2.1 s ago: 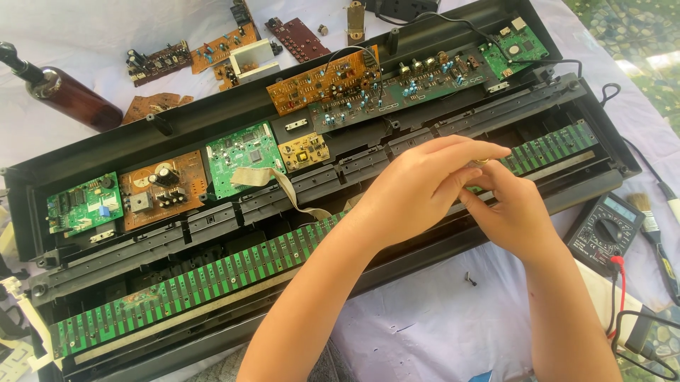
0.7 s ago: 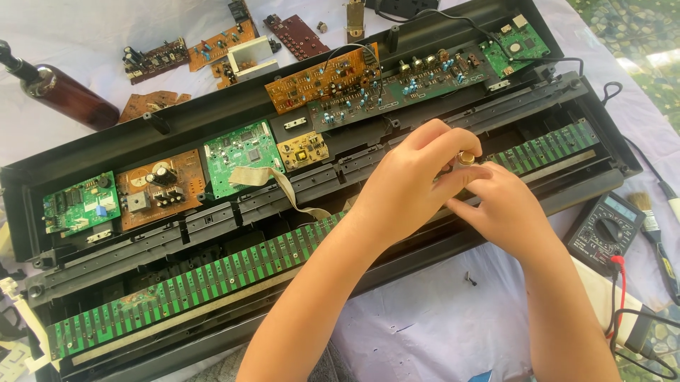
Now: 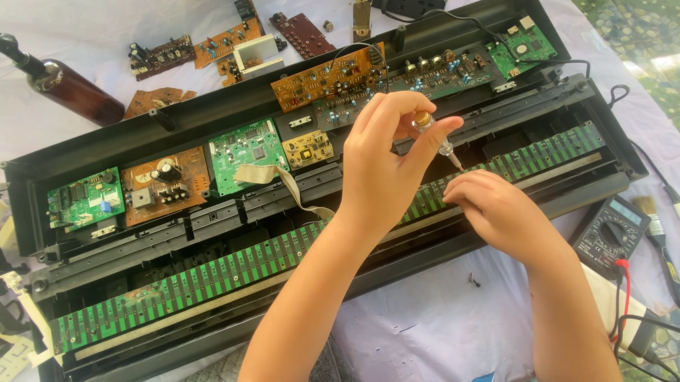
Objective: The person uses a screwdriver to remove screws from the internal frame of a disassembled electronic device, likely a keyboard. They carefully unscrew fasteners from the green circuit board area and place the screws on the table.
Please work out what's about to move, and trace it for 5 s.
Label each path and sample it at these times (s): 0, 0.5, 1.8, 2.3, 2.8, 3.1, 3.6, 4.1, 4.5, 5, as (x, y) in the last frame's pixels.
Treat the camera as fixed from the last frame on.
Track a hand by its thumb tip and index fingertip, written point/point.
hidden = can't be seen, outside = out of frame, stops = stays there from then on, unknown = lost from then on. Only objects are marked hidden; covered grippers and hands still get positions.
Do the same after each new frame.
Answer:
clear-handled screwdriver with brass cap: (441, 143) (440, 142) (439, 145) (437, 143) (440, 147) (442, 167) (426, 185) (407, 174) (409, 173) (409, 169)
left hand: (452, 125)/(431, 113) (453, 124)/(431, 111) (453, 125)/(439, 114) (452, 123)/(434, 111) (450, 127)/(436, 107) (463, 150)/(450, 123) (439, 201)/(432, 176) (403, 187)/(421, 166) (403, 182)/(421, 160) (399, 178)/(422, 152)
right hand: (467, 207)/(451, 202) (449, 207)/(451, 197) (456, 209)/(443, 199) (461, 209)/(454, 196) (491, 290)/(480, 274) (498, 285)/(486, 265) (420, 222)/(413, 212) (416, 199)/(418, 194) (415, 194)/(420, 190) (410, 193)/(404, 182)

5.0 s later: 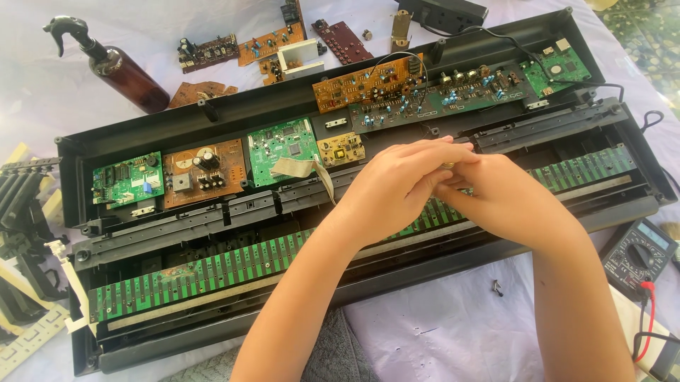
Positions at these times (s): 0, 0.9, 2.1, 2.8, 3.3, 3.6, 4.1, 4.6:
clear-handled screwdriver with brass cap: (448, 172) (444, 163) (472, 172) (444, 188) (444, 186) stops
left hand: (440, 180)/(468, 155) (443, 168)/(455, 146) (421, 156)/(439, 157) (435, 203)/(449, 188) (437, 194)/(450, 194) (434, 205)/(446, 196) (438, 202)/(441, 202) (437, 204)/(435, 201)
right hand: (445, 196)/(438, 186) (434, 175)/(424, 165) (473, 139)/(481, 184) (468, 133)/(459, 176) (456, 136)/(451, 186) (453, 151)/(441, 160) (427, 162)/(413, 184) (467, 149)/(437, 180)

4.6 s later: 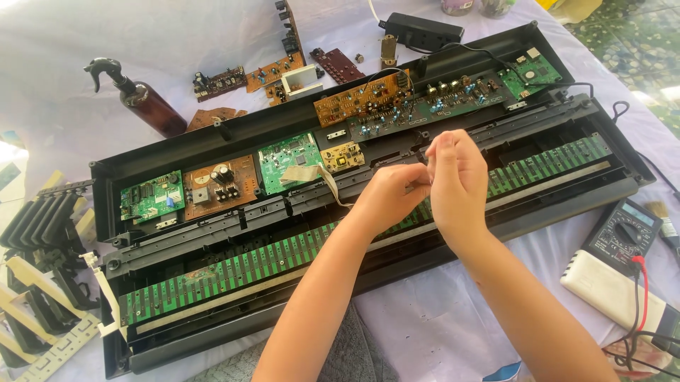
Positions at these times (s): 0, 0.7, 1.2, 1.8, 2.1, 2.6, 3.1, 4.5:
clear-handled screwdriver with brass cap: (430, 170) hidden hidden (431, 179) (434, 175) (439, 169) (445, 162) (431, 174)
left hand: (431, 190)/(429, 188) (427, 187)/(429, 187) (435, 191)/(424, 190) (427, 185)/(425, 191) (420, 185)/(427, 190) (426, 191)/(432, 191) (431, 184)/(418, 197) (434, 184)/(423, 185)
right hand: (448, 133)/(426, 163) (416, 128)/(420, 175) (429, 122)/(435, 180) (437, 130)/(421, 167) (436, 147)/(419, 161) (422, 144)/(448, 193) (430, 147)/(429, 149) (428, 142)/(413, 154)

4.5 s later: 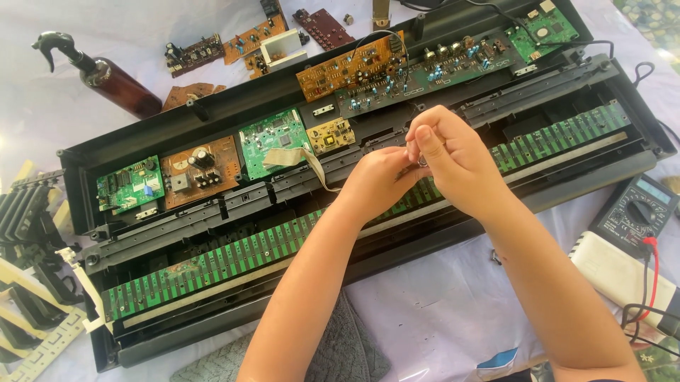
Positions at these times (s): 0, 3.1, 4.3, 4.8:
clear-handled screwdriver with brass cap: (423, 160) (326, 242) (293, 238) (285, 229)
long black plastic keybed frame: (335, 206) (336, 221) (337, 207) (337, 207)
left hand: (428, 170)/(416, 171) (366, 239)/(367, 236) (315, 259)/(324, 250) (306, 247)/(316, 237)
right hand: (418, 127)/(402, 139) (434, 189)/(407, 168) (490, 255)/(491, 245) (475, 193)/(463, 161)

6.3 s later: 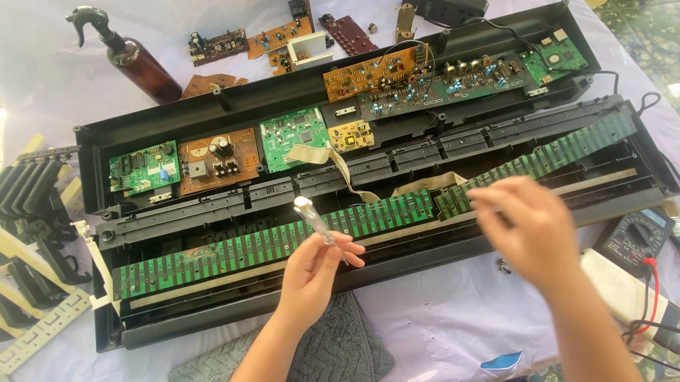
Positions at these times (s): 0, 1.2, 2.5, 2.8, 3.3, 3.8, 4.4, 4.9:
clear-handled screwdriver with brass cap: (322, 230) (441, 160) (446, 152) (440, 155) (441, 157) (442, 166) (434, 166) (433, 168)
left hand: (338, 251)/(349, 240) (345, 252)/(360, 248) (447, 157)/(461, 116) (441, 164)/(460, 135) (429, 162)/(457, 135) (430, 165)/(456, 144) (429, 158)/(449, 154) (423, 173)/(446, 160)
right hand: (478, 207)/(472, 193) (424, 166)/(420, 164) (432, 175)/(445, 181) (434, 178)/(442, 175) (429, 177)/(424, 181) (416, 177)/(411, 168) (410, 179)/(398, 167) (410, 181)/(393, 177)

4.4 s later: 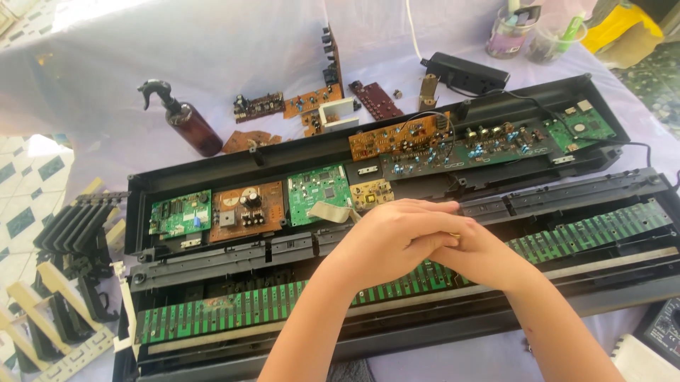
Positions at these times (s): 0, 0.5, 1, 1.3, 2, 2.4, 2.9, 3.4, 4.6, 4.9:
clear-handled screwdriver with brass cap: (454, 237) (453, 240) (452, 243) (451, 245) (466, 232) hidden hidden hidden hidden (450, 252)
left hand: (448, 233)/(468, 231) (442, 250)/(465, 238) (450, 244)/(462, 236) (450, 255)/(453, 239) (438, 206)/(453, 191) (430, 196)/(448, 187) (432, 199)/(450, 195) (409, 213)/(432, 210) (444, 253)/(448, 248) (442, 256)/(449, 253)
right hand: (430, 245)/(419, 231) (430, 247)/(413, 241) (431, 252)/(425, 249) (434, 252)/(431, 244) (469, 200)/(468, 242) (493, 205)/(467, 247) (490, 182)/(482, 228) (454, 202)/(476, 244) (473, 185)/(467, 235) (489, 216)/(453, 246)

